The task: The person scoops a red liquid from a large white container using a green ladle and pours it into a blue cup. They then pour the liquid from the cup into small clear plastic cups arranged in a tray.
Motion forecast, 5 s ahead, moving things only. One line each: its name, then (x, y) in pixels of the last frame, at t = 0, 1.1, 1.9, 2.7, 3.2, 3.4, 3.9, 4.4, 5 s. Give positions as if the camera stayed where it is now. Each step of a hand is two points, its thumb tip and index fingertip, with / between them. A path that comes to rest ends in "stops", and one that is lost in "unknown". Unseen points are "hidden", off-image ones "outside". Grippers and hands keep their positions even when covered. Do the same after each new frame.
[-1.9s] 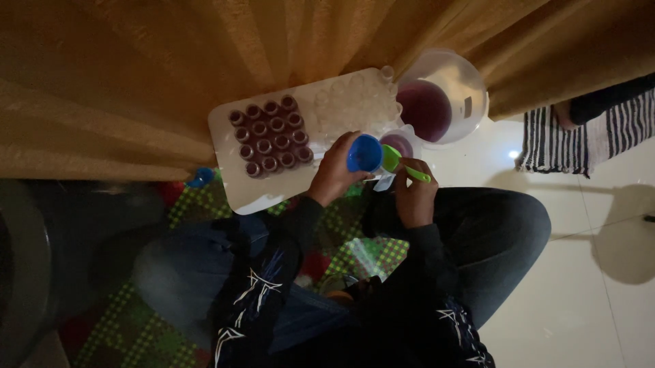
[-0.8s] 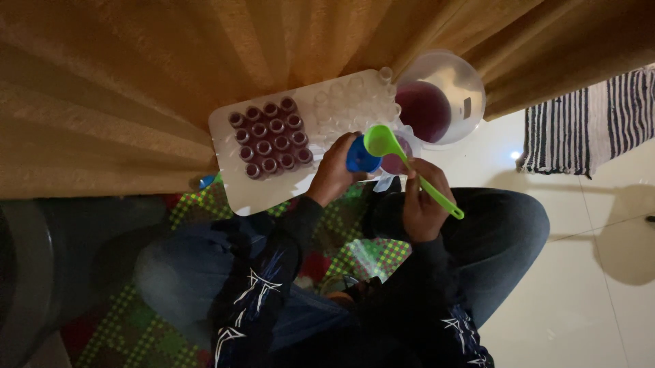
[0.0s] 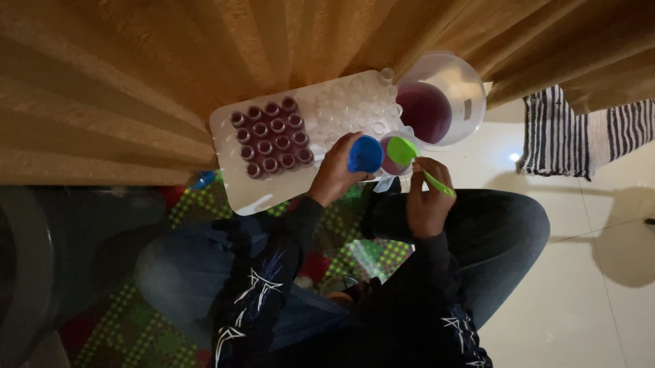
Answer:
green plastic ladle: (416, 162) (403, 167) (417, 157) (415, 158) (401, 166) (409, 163) (418, 157) (394, 167) (410, 165)
right hand: (421, 164)/(415, 163) (408, 166)/(401, 161) (433, 168)/(426, 161) (424, 167)/(418, 159) (408, 169)/(402, 160) (416, 163)/(412, 160) (433, 164)/(427, 159) (397, 180)/(391, 175) (417, 166)/(413, 159)

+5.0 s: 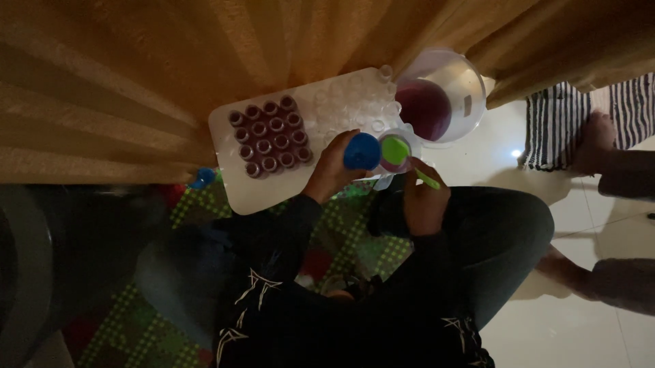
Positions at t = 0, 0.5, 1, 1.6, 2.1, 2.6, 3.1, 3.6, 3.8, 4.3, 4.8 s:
green plastic ladle: (409, 165) (401, 165) (420, 160) (416, 159) (405, 162) (405, 165) (398, 167) (420, 160) (427, 157) (398, 163) (414, 159)
right hand: (417, 165)/(412, 158) (406, 165)/(403, 162) (432, 161)/(428, 160) (429, 171)/(424, 163) (417, 176)/(408, 172) (411, 170)/(407, 160) (406, 170)/(399, 163) (433, 163)/(428, 160) (442, 163)/(436, 158) (409, 176)/(401, 173) (422, 165)/(420, 160)

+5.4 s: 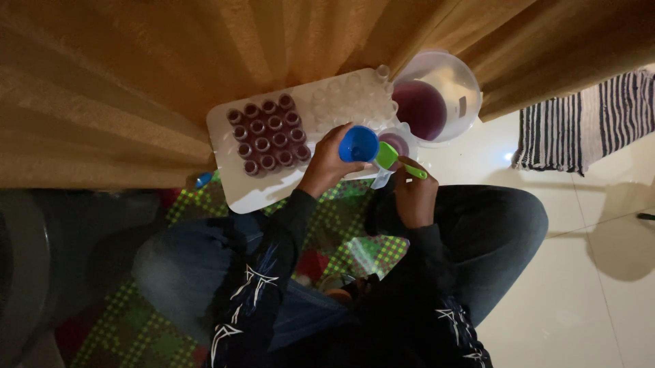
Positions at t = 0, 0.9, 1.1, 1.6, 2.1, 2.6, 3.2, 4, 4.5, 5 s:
green plastic ladle: (397, 163) (423, 152) (406, 157) (420, 154) (398, 163) (407, 162) (413, 156) (414, 158) (397, 164) (402, 162)
right hand: (404, 167)/(400, 158) (438, 160)/(430, 153) (420, 168)/(413, 161) (429, 164)/(424, 158) (405, 169)/(399, 160) (414, 163)/(410, 162) (424, 169)/(422, 160) (420, 164)/(418, 160) (405, 168)/(399, 159) (411, 167)/(405, 159)

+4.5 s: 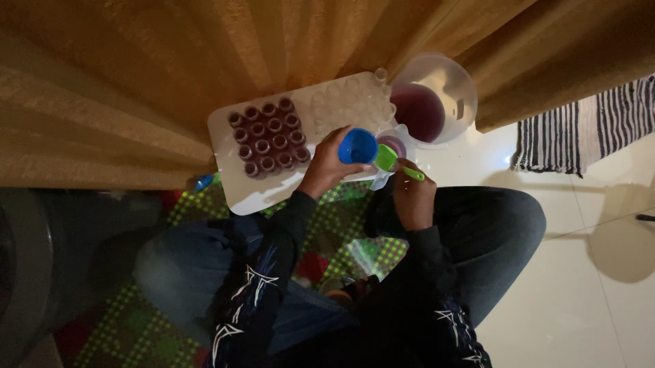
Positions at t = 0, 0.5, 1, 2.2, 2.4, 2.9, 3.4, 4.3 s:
green plastic ladle: (396, 164) (402, 162) (422, 157) (409, 158) (403, 162) (397, 162) (419, 157) (420, 154)
right hand: (404, 167)/(398, 158) (410, 166)/(404, 159) (436, 160)/(431, 158) (415, 164)/(413, 159) (409, 167)/(406, 160) (402, 166)/(400, 160) (431, 160)/(425, 157) (427, 164)/(424, 158)

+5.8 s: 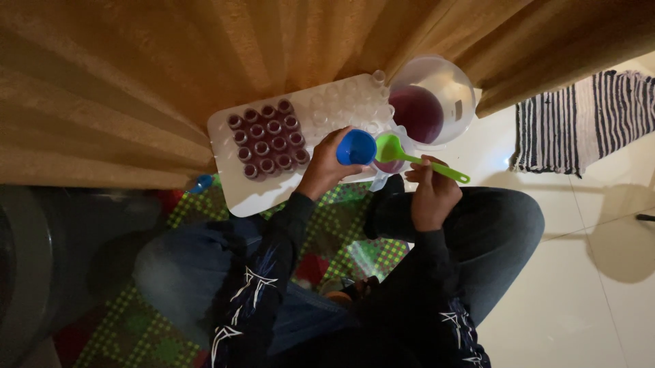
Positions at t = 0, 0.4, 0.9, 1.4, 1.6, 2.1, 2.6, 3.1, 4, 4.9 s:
green plastic ladle: (414, 159) (420, 154) (402, 158) (421, 156) (404, 162) (393, 166) (397, 165) (410, 160) (408, 157) (399, 159)
right hand: (428, 161)/(422, 159) (435, 162)/(428, 156) (414, 171)/(411, 163) (428, 165)/(426, 159) (411, 167)/(409, 160) (399, 170)/(396, 162) (403, 170)/(398, 161) (420, 165)/(414, 159) (422, 170)/(419, 160) (412, 173)/(407, 164)

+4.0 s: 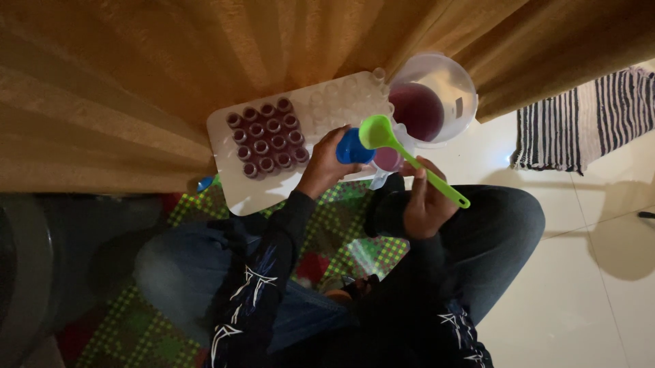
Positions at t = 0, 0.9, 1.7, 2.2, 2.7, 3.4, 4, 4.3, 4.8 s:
green plastic ladle: (406, 155) (397, 158) (433, 155) (437, 161) (429, 163) (425, 163) (418, 165) stops
blue plastic funnel cup: (354, 147) (353, 146) (356, 135) (397, 143) (402, 153) (396, 154) (383, 153) stops
left hand: (363, 166)/(351, 127) (363, 163)/(350, 127) (366, 155)/(347, 108) (405, 167)/(385, 117) (391, 168)/(391, 131) (393, 172)/(382, 135) (374, 176)/(360, 147) (354, 175)/(341, 154) (349, 173)/(342, 152)
right hand: (421, 168)/(418, 158) (411, 172)/(406, 162) (447, 167)/(443, 159) (446, 162)/(438, 158) (432, 161)/(426, 159) (428, 161)/(423, 161) (407, 168)/(401, 169) (377, 175)/(372, 165) (348, 168)/(353, 151)

